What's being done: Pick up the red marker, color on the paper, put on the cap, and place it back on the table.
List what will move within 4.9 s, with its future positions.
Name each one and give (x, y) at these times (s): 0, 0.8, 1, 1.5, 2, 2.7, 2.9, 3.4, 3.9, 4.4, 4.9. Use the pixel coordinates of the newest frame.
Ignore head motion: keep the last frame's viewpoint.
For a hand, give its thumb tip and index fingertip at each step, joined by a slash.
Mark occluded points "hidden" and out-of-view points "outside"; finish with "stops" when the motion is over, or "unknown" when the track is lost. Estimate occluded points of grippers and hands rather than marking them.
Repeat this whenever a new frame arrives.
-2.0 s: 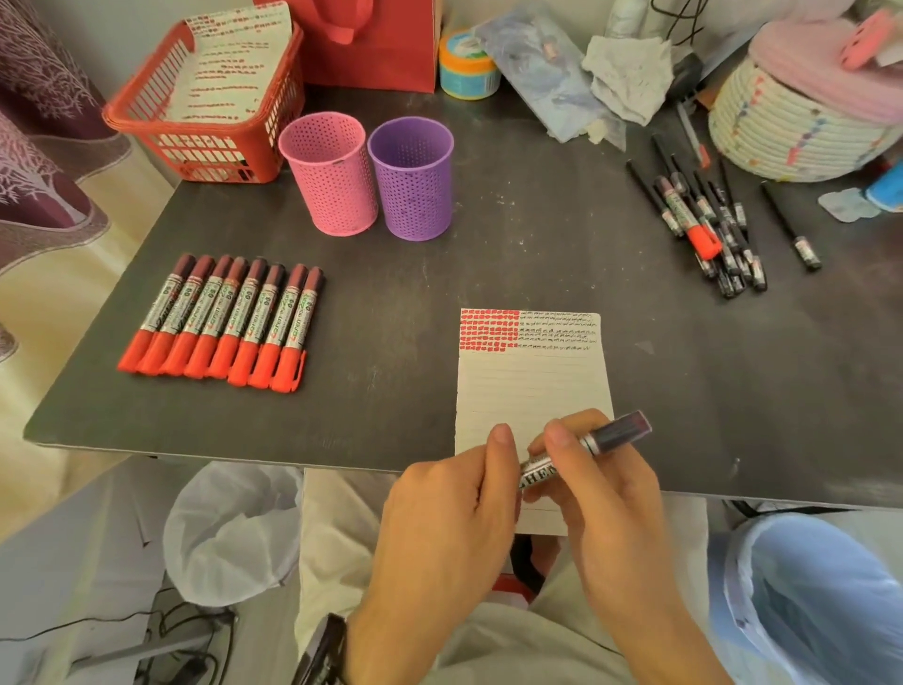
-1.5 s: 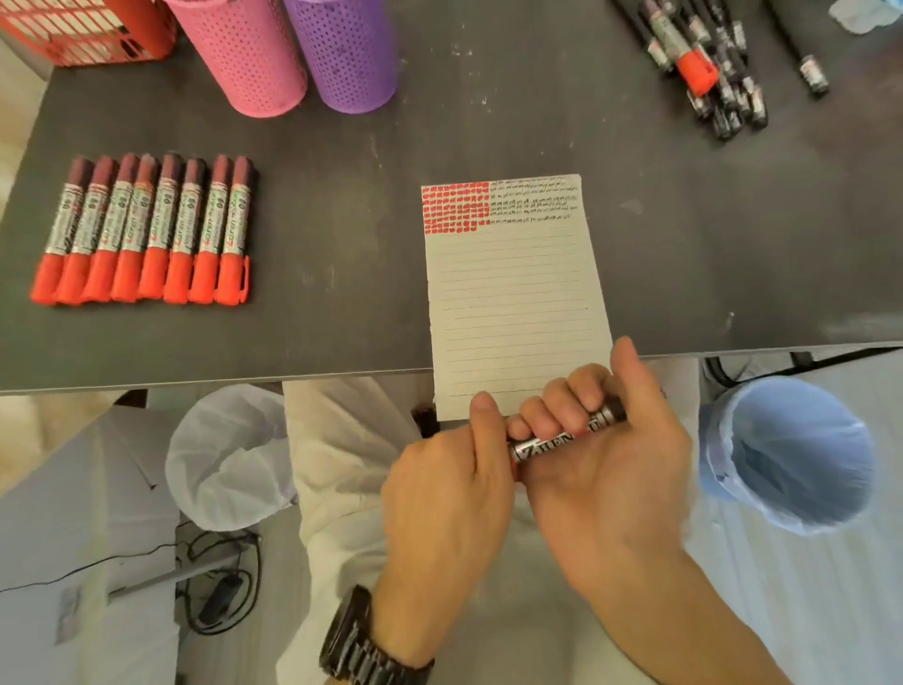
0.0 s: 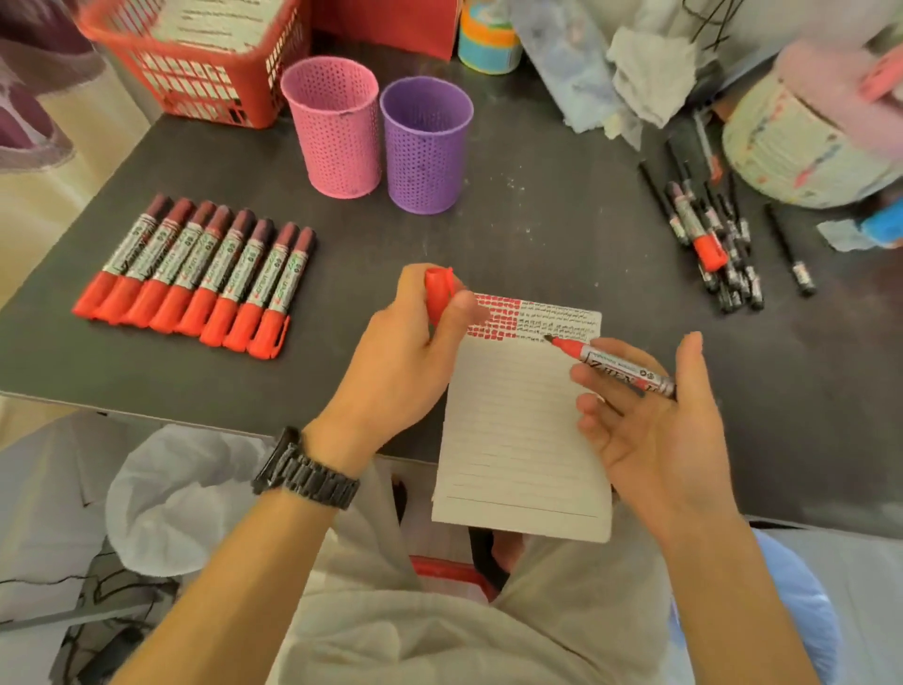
red marker with dark barrel: (628, 371) (590, 316) (588, 317) (587, 317) (587, 316) (612, 314) (628, 308) (626, 381) (623, 424) (595, 421) (544, 430)
red marker cap: (439, 292) (454, 308) (454, 309) (455, 310) (455, 308) (455, 312) (456, 314) (412, 318) (415, 373) (452, 393) (469, 400)
left hand: (469, 294)/(457, 296) (509, 361)/(470, 294) (508, 360)/(472, 295) (507, 359)/(470, 295) (505, 359)/(469, 298) (504, 360)/(471, 298) (507, 358)/(479, 297) (440, 313)/(435, 309) (439, 376)/(427, 359) (471, 401)/(477, 376) (489, 405)/(497, 381)
right hand: (688, 328)/(589, 347) (550, 296)/(556, 319) (547, 298)/(553, 317) (545, 299)/(550, 325) (547, 299)/(551, 325) (572, 290)/(580, 325) (593, 267)/(595, 312) (637, 382)/(593, 363) (653, 403)/(618, 413) (630, 404)/(582, 407) (568, 440)/(546, 440)

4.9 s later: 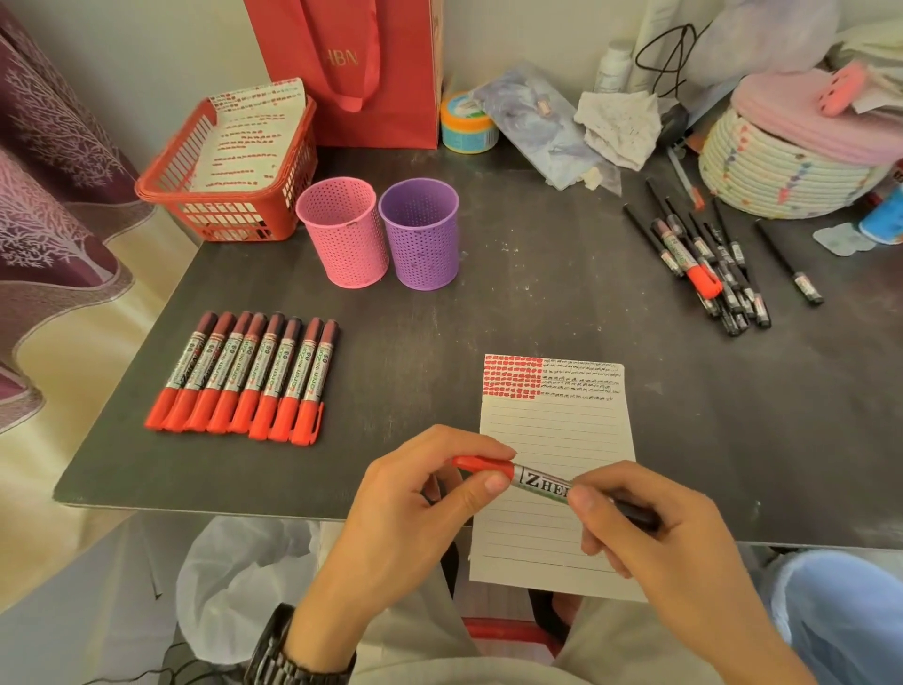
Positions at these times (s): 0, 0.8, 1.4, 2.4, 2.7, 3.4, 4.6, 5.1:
red marker with dark barrel: (556, 489) (484, 467) (501, 485) (150, 362) (157, 365) (164, 372) (169, 362) (155, 368)
red marker cap: (484, 468) (433, 422) hidden hidden hidden hidden (147, 396) (138, 398)
left hand: (503, 471)/(508, 446) (384, 319)/(401, 376) (440, 326)/(434, 401) (127, 382)/(137, 375) (133, 380)/(138, 383) (136, 390)/(145, 379) (143, 389)/(152, 377) (132, 395)/(134, 385)
right hand: (578, 497)/(561, 497) (508, 485)/(482, 490) (524, 485)/(497, 510) (328, 382)/(338, 351) (325, 369)/(324, 321) (331, 384)/(336, 335) (338, 383)/(345, 333) (327, 389)/(334, 341)

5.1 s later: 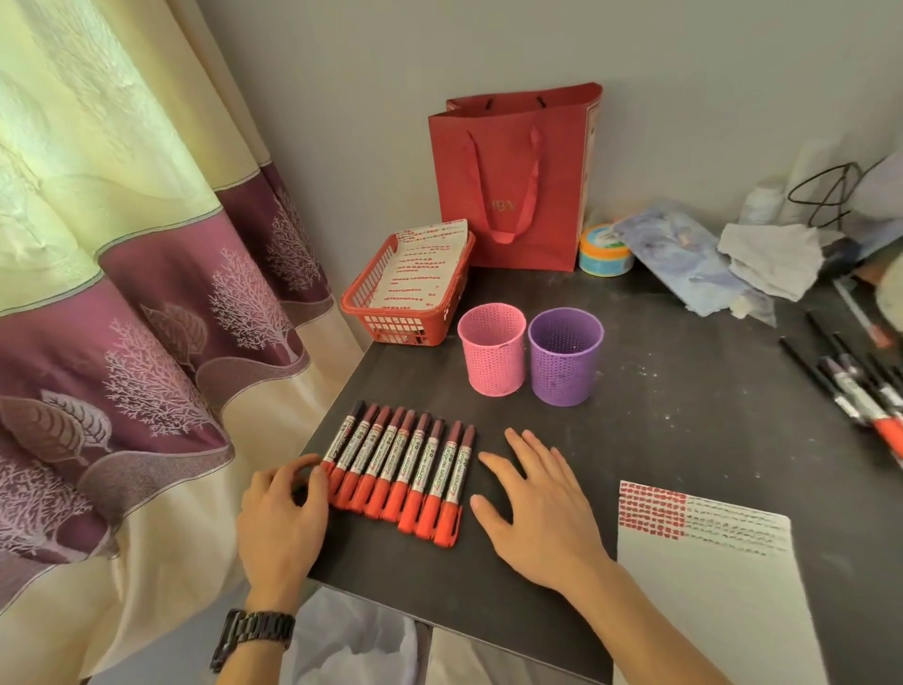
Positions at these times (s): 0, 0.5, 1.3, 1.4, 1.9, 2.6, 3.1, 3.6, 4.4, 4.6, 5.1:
red marker with reddish end: (868, 405) (868, 405) (879, 403) (891, 407) (806, 514) (772, 631) outside outside (868, 553) (820, 513) (782, 505)
red marker cap: (890, 434) (890, 434) outside outside (851, 585) hidden hidden hidden (632, 500) (628, 501) (623, 502)
left hand: (319, 468)/(320, 458) (605, 500)/(608, 466) (634, 503)/(633, 464) (631, 501)/(629, 463) (639, 503)/(644, 488) (738, 598)/(755, 658) (691, 619)/outside (695, 643)/outside (686, 545)/(648, 492) (678, 547)/(644, 479) (676, 551)/(641, 479)
right hand: (473, 492)/(480, 444) (779, 438)/(773, 423) (888, 434)/outside outside (871, 584)/(796, 579) (777, 587)/(745, 583) (837, 619)/outside (806, 627)/outside outside/(799, 517) (754, 468)/(759, 496) (718, 481)/(740, 517)

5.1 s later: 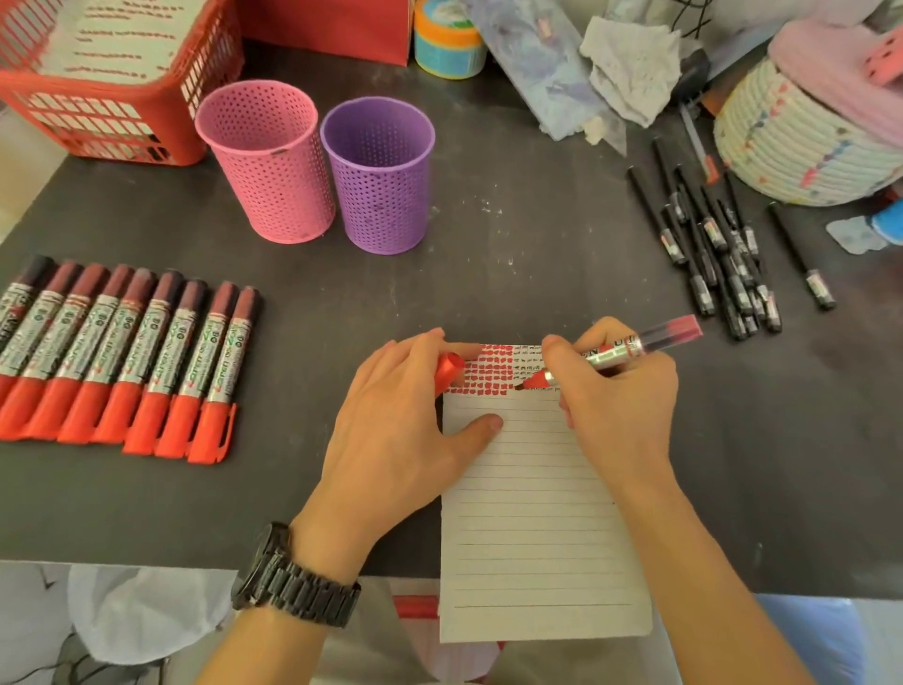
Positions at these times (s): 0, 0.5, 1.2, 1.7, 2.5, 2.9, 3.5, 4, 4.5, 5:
red marker with reddish end: (611, 354) (599, 355) (599, 355) (600, 356) (655, 354) (698, 386) (608, 531) (588, 567) (519, 588) (431, 606)
red marker cap: (447, 371) (447, 370) (446, 370) (446, 371) (448, 378) (395, 369) (371, 496) (391, 514) (410, 529) (374, 516)
left hand: (501, 417)/(469, 341) (502, 415)/(466, 340) (499, 414)/(467, 344) (498, 413)/(466, 344) (498, 413)/(472, 345) (429, 353)/(427, 395) (388, 465)/(400, 463) (411, 484)/(424, 469) (431, 498)/(432, 446) (350, 434)/(386, 374)
right hand: (551, 335)/(567, 372) (541, 338)/(553, 364) (542, 341)/(556, 374) (545, 342)/(555, 376) (602, 300)/(591, 353) (661, 339)/(657, 355) (621, 504)/(582, 502) (607, 551)/(567, 524) (525, 580)/(511, 534) (466, 628)/(407, 596)

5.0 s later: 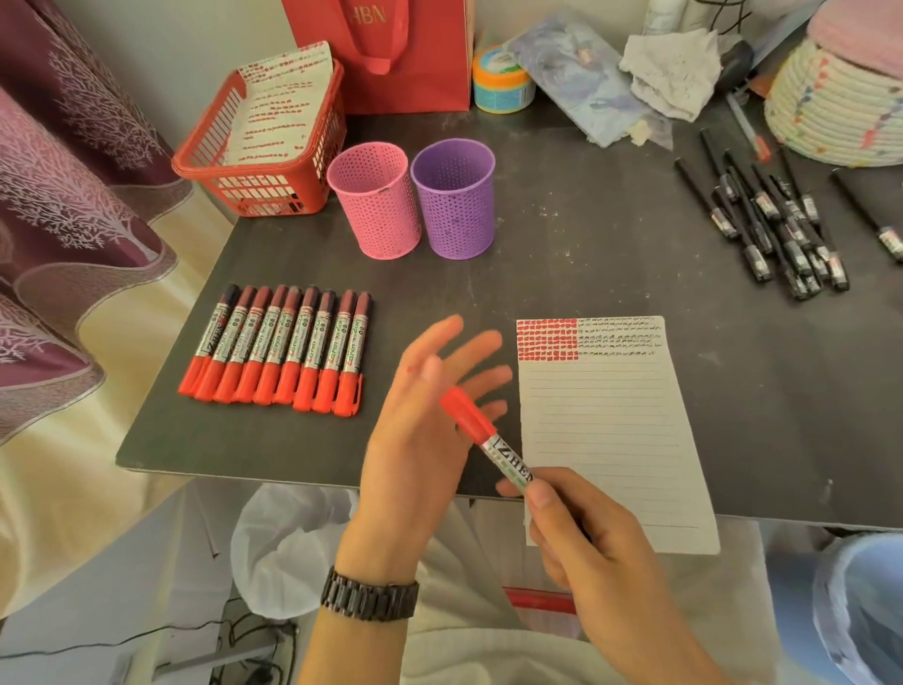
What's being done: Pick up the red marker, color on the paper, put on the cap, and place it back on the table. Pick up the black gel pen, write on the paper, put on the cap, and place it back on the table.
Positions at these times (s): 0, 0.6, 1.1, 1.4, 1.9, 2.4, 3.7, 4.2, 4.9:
red marker with reddish end: (509, 463) (501, 506) (504, 519) (481, 517) (429, 430) (389, 343) (375, 340) stops
red marker cap: (467, 415) (478, 469) (483, 485) (451, 490) (365, 452) (372, 392) (372, 381) stops
gel pen cap: (725, 226) (725, 226) (725, 226) (725, 226) (725, 226) (725, 226) (725, 226) (725, 226) (681, 265)
left hand: (449, 354)/(468, 324) (446, 342)/(426, 416) (447, 353)/(424, 431) (414, 364)/(407, 439) (388, 433)/(408, 427) (326, 391)/(286, 352) (493, 324)/(482, 265) (568, 293)/(577, 253) (572, 296)/(575, 255)
right hand: (536, 491)/(494, 487) (518, 527)/(481, 522) (525, 532)/(487, 541) (503, 521)/(471, 542) (442, 440)/(426, 395) (394, 324)/(393, 286) (666, 316)/(660, 293) (721, 291)/(718, 277) (694, 228)/(687, 238)

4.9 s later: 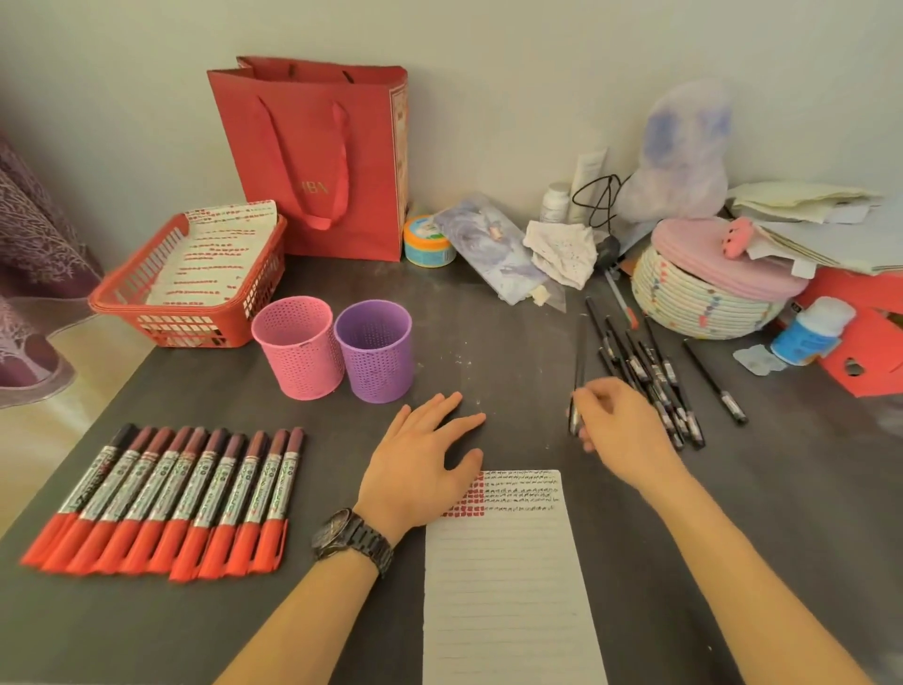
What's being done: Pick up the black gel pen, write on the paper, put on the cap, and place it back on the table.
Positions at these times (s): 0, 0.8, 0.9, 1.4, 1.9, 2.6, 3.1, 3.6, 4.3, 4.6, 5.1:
black gel pen: (578, 373) (542, 547) (541, 557) (627, 532) (575, 483) (558, 502) (551, 503) (554, 504) (555, 502) (587, 501) (599, 529)
gel pen cap: (574, 417) (495, 464) (482, 472) (408, 515) (441, 517) (435, 519) (436, 518) (436, 519) (436, 520) (441, 524) (429, 521)
left hand: (480, 448)/(484, 405) (478, 534)/(469, 599) (474, 549)/(468, 618) (440, 528)/(414, 542) (480, 565)/(455, 496) (472, 556)/(445, 504) (472, 558)/(444, 506) (475, 558)/(445, 508) (473, 556)/(445, 503) (485, 570)/(455, 494) (435, 525)/(451, 532)
right hand: (580, 388)/(577, 395) (499, 561)/(486, 563) (504, 559)/(486, 563) (587, 516)/(570, 515) (528, 448)/(517, 491) (513, 490)/(528, 521) (509, 492)/(522, 522) (512, 494)/(523, 523) (514, 494)/(525, 522) (539, 471)/(555, 512) (579, 511)/(550, 516)

